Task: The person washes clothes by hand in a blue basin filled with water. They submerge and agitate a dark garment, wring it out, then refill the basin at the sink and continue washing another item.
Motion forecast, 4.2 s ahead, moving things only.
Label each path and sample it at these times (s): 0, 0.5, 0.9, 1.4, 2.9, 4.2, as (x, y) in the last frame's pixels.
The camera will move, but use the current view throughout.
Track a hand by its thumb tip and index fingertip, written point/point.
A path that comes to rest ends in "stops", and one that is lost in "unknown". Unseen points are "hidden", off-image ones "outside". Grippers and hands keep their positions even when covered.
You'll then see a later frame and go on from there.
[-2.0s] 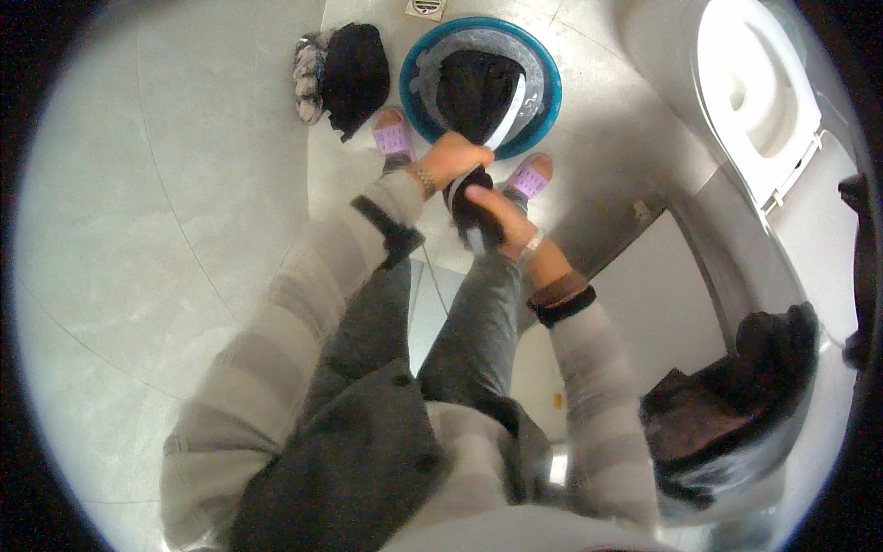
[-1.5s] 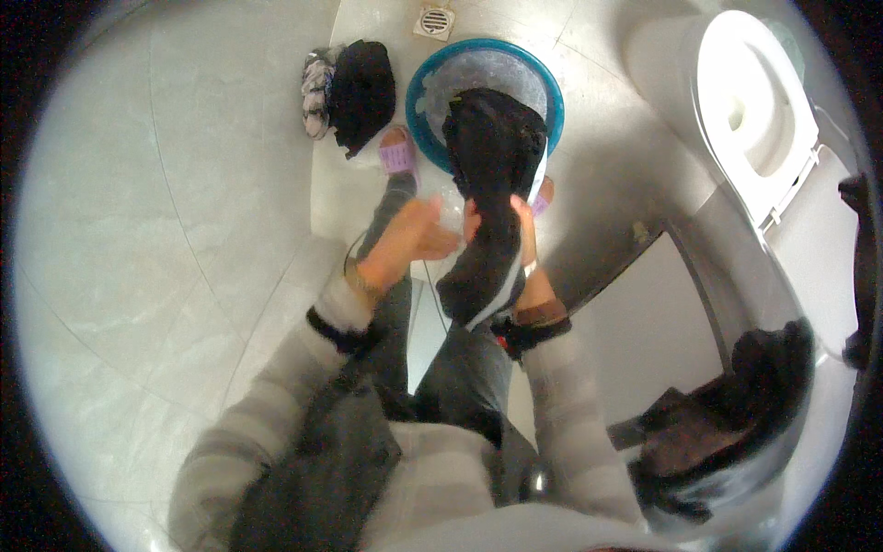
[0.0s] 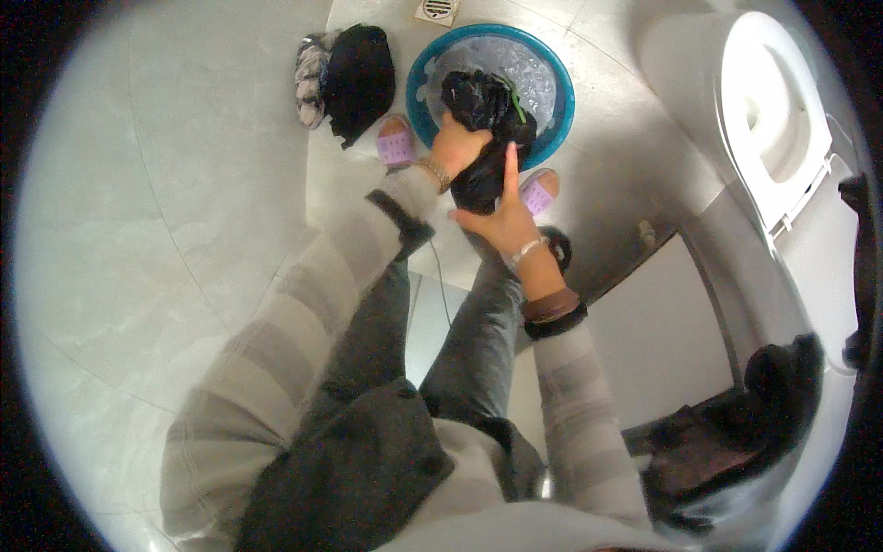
black garment with white stripe and green drawstring: (487, 149) (507, 193) (495, 199) (494, 187) (495, 218) (481, 250)
left hand: (484, 132)/(460, 114) (402, 139)/(460, 159) (500, 154)/(506, 110) (476, 194)/(489, 154) (452, 151)/(495, 159) (511, 185)/(504, 175)
right hand: (456, 219)/(520, 147) (555, 192)/(492, 185) (547, 241)/(500, 243) (488, 243)/(472, 240) (538, 206)/(475, 204) (491, 231)/(486, 218)

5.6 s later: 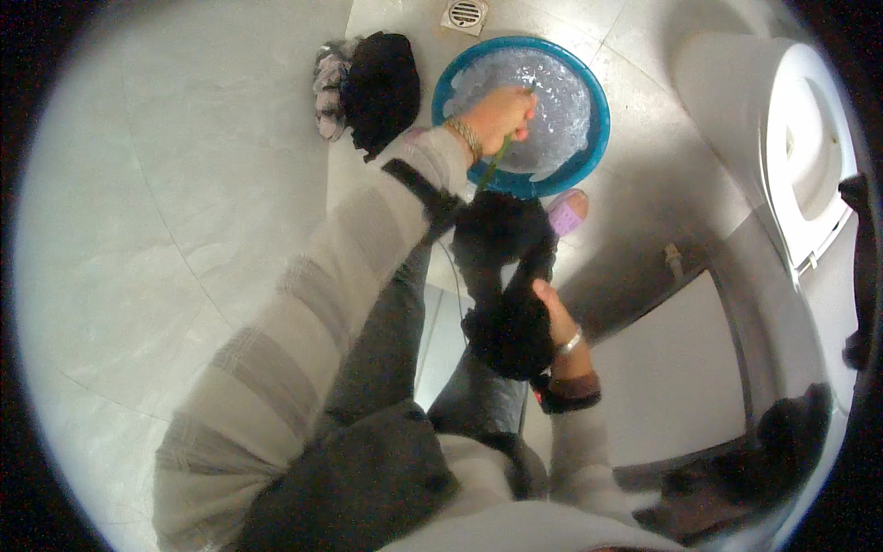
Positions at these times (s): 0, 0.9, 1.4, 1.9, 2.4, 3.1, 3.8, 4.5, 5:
black garment with white stripe and green drawstring: (506, 279) (521, 245) (364, 108) (375, 77) stops
blue plastic basin: (521, 116) (521, 116) (521, 116) (521, 116) (521, 113) (512, 137) (532, 392) outside outside
left hand: (536, 93)/(543, 104) (496, 238)/(489, 171) (357, 154)/(347, 115) (373, 119)/(379, 86) (447, 118)/(434, 92) (416, 144)/(410, 121) (282, 333)/(264, 277) unknown
right hand: (536, 279)/(515, 283) (568, 255)/(537, 248) (367, 138)/(411, 114) (458, 187)/(457, 182) (604, 156)/(606, 162) (612, 175)/(592, 167) (628, 422)/(611, 390) outside/(613, 551) outside

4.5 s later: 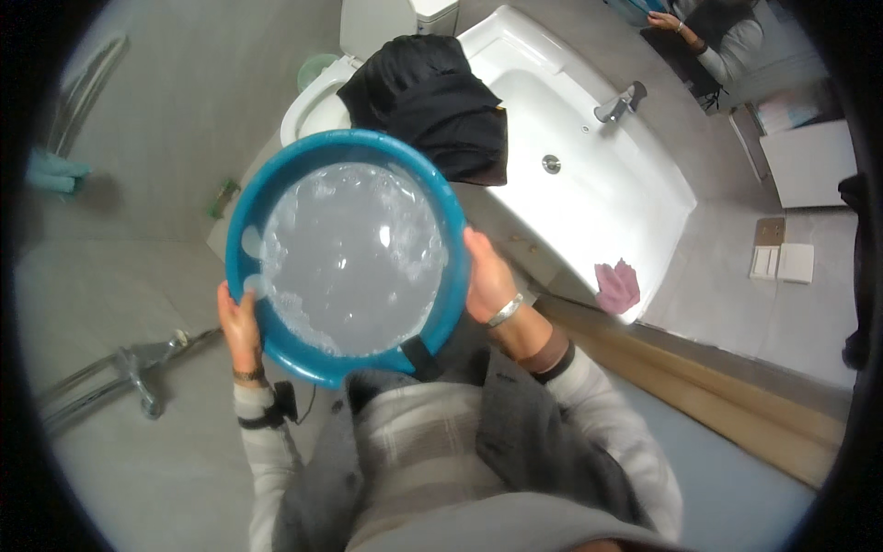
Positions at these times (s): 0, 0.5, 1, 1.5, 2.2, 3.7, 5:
blue plastic basin: (348, 258) (448, 222) (503, 210) (509, 208) (499, 206) (545, 164) (537, 172)
left hand: (247, 290)/(240, 282) (305, 213)/(300, 196) (391, 152)/(387, 138) (424, 134)/(416, 119) (425, 126)/(419, 117) (653, 100)/(623, 81) (487, 137)/(476, 138)
right hand: (469, 230)/(450, 230) (586, 217)/(566, 212) (604, 230)/(591, 224) (596, 241)/(576, 231) (578, 240)/(558, 233) (540, 221)/(521, 219) (597, 184)/(588, 181)

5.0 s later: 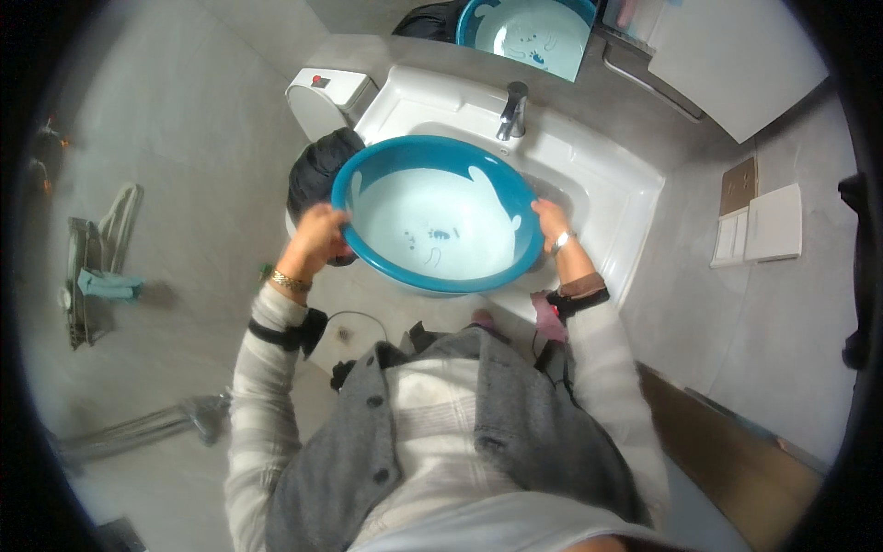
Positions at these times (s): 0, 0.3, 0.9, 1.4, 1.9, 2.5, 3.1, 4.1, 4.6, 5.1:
blue plastic basin: (437, 215) (458, 211) (477, 212) (480, 211) (487, 213) (510, 209) (510, 202) (448, 180) (444, 178) (440, 188)
left hand: (348, 211)/(348, 212) (382, 232)/(385, 229) (423, 243)/(423, 238) (423, 236)/(425, 234) (417, 227)/(424, 230) (433, 219)/(443, 224) (435, 215)/(440, 212) (406, 162)/(397, 152) (494, 141)/(470, 131) (401, 146)/(390, 144)
right hand: (531, 201)/(530, 200) (532, 184)/(545, 177) (509, 125)/(504, 113) (519, 115)/(522, 96) (564, 225)/(582, 220) (575, 212)/(597, 196) (583, 240)/(604, 217) (492, 244)/(497, 232) (462, 262)/(461, 255) (505, 243)/(505, 238)

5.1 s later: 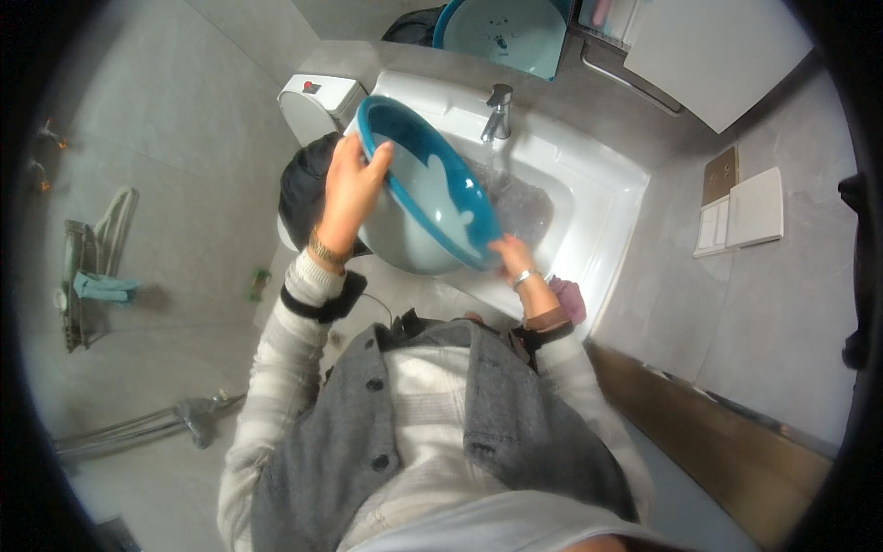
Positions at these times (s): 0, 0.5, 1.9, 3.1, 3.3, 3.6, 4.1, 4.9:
blue plastic basin: (425, 188) (473, 202) (471, 197) (473, 197) (472, 197) (472, 197) (472, 205) (471, 206)
left hand: (386, 146)/(376, 145) (407, 224)/(409, 224) (427, 232)/(427, 225) (430, 224)/(424, 223) (429, 225)/(423, 224) (428, 227)/(422, 224) (431, 231)/(431, 226) (427, 228)/(424, 228)
right hand: (491, 241)/(492, 238) (546, 216)/(570, 202) (510, 247)/(530, 251) (508, 246)/(528, 249) (508, 247)/(528, 250) (508, 248)/(528, 252) (510, 249)/(519, 250) (509, 251)/(518, 252)

